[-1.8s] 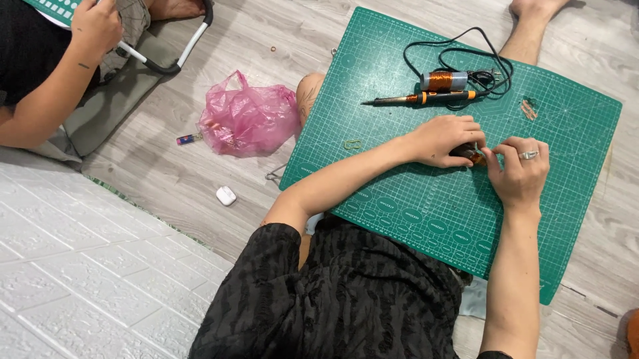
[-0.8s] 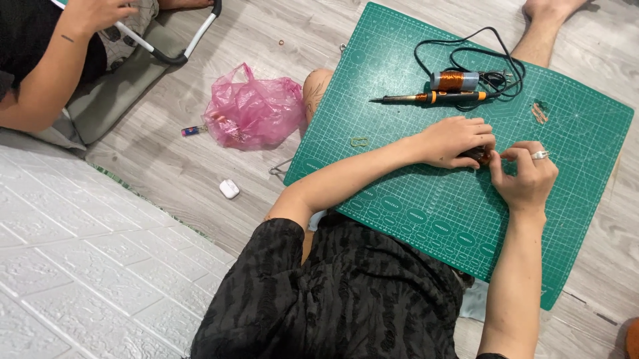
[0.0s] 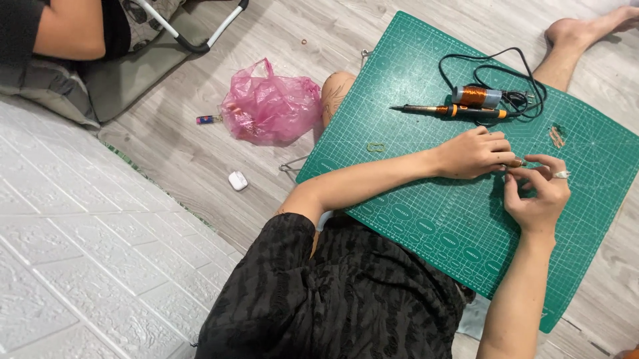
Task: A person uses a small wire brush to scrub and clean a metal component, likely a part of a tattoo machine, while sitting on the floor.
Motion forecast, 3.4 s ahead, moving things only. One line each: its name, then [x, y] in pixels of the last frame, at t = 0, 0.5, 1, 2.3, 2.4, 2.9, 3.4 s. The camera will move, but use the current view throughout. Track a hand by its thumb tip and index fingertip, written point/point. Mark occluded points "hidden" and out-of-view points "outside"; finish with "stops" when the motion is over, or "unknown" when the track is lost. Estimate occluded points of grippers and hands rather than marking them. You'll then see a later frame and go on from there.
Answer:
small metal component with copper coil: [511, 164] [519, 166] [516, 177] [503, 176] [505, 176] [501, 178] [513, 175]
left hand: [502, 169]/[514, 160] [509, 169]/[515, 162] [498, 184]/[517, 175] [496, 171]/[522, 166] [496, 170]/[521, 164] [502, 179]/[507, 175] [507, 178]/[518, 173]
right hand: [510, 176]/[512, 173] [513, 171]/[517, 169] [524, 176]/[522, 170] [515, 176]/[519, 170] [514, 175]/[519, 171] [587, 120]/[609, 109] [579, 101]/[578, 124]

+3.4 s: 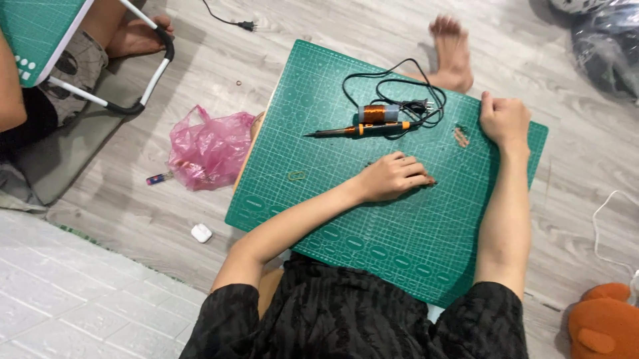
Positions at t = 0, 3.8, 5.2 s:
green cutting mat: [387, 174] [368, 92] [368, 92]
folding table with orange wooden top: [250, 152] [285, 192] [285, 192]

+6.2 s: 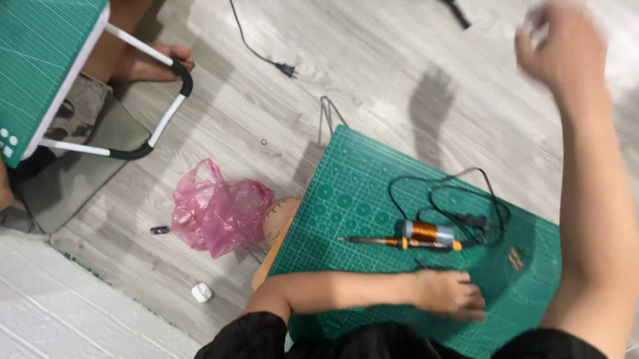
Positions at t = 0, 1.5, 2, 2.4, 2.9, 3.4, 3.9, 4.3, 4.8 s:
green cutting mat: [414, 264] [457, 341] outside [473, 341] [470, 327] stops
folding table with orange wooden top: [272, 254] outside outside outside outside stops
left hand: [468, 305]/[478, 310] outside outside outside outside outside outside outside outside
right hand: [532, 58]/[545, 52] outside outside outside outside outside outside outside outside

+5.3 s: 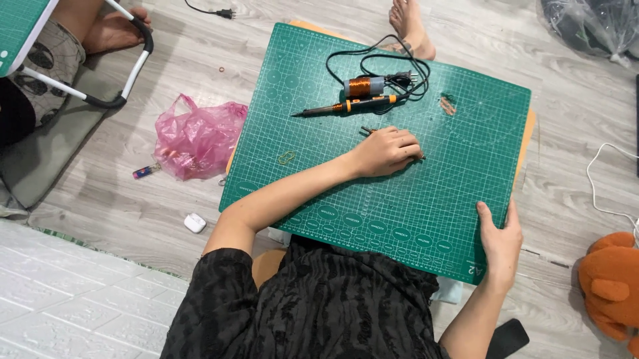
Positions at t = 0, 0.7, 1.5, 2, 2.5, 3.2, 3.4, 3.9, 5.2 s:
green cutting mat: [377, 150] [391, 148] [377, 145] [379, 146] [373, 146] [372, 148] [374, 149] [380, 156] [376, 155]
folding table with orange wooden top: [527, 138] [541, 133] [530, 131] [526, 128] [528, 116] [269, 51] [266, 55] [246, 125] [247, 117]
right hand: [477, 202]/[505, 192] [487, 208]/[512, 196] [479, 196]/[510, 188] [486, 172]/[532, 164] [510, 113]/[541, 102] [519, 127]/[521, 137] [517, 121]/[515, 145] stops

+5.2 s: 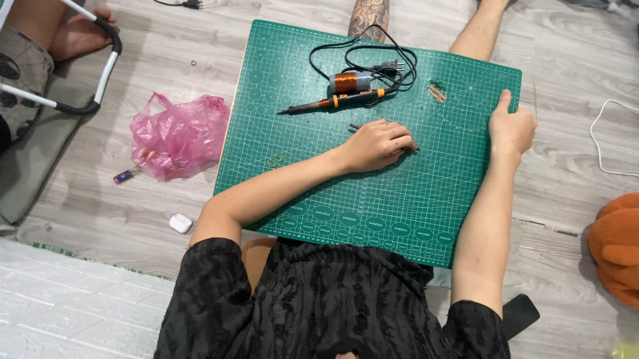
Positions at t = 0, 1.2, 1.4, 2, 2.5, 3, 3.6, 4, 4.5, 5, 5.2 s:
small metal component with copper coil: [409, 148] [410, 148] [412, 149] [419, 153] [418, 155] [352, 133] [405, 133] [404, 140] [407, 142] [405, 141] [401, 139]
green cutting mat: [366, 142] [370, 145] [370, 145] [376, 153] [374, 154] [363, 146] stops
folding table with orange wooden top: [231, 115] [229, 117] [229, 117] [240, 105] [240, 111] [229, 113] stops
left hand: [402, 150]/[411, 145] [402, 148]/[410, 145] [405, 149]/[411, 145] [392, 139]/[397, 126] [392, 139]/[396, 129] [397, 149]/[406, 139] [398, 137]/[399, 135] [400, 137]/[401, 136] [404, 143]/[408, 140] [405, 140]/[406, 138] [406, 138]/[405, 137]
right hand: [506, 92]/[504, 118] [502, 94]/[527, 90] [443, 62]/[460, 45] [294, 56]/[315, 30] [292, 62]/[313, 37] [362, 72]/[369, 36] [409, 131]/[404, 126] [410, 133]/[414, 134] [409, 143]/[416, 148] stops

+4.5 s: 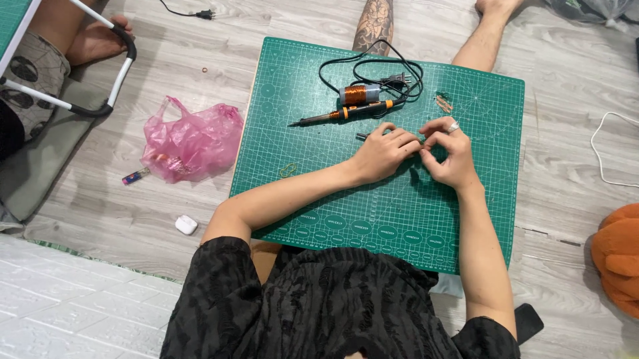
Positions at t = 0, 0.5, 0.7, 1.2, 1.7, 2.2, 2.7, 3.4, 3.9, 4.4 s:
left hand: [415, 148]/[418, 145] [415, 145]/[416, 143] [417, 143]/[415, 143] [413, 148]/[416, 128] [416, 147]/[411, 140] [414, 147]/[407, 140] [411, 147]/[409, 140] [413, 147]/[410, 137] [413, 148]/[410, 140] [415, 146]/[407, 141]
right hand: [419, 148]/[426, 153] [417, 147]/[428, 154] [417, 146]/[428, 153] [417, 142]/[427, 153] [418, 139]/[423, 150] [419, 143]/[416, 133] [416, 144]/[414, 133] [415, 145]/[414, 134] [415, 146]/[414, 134] [417, 157]/[415, 148]

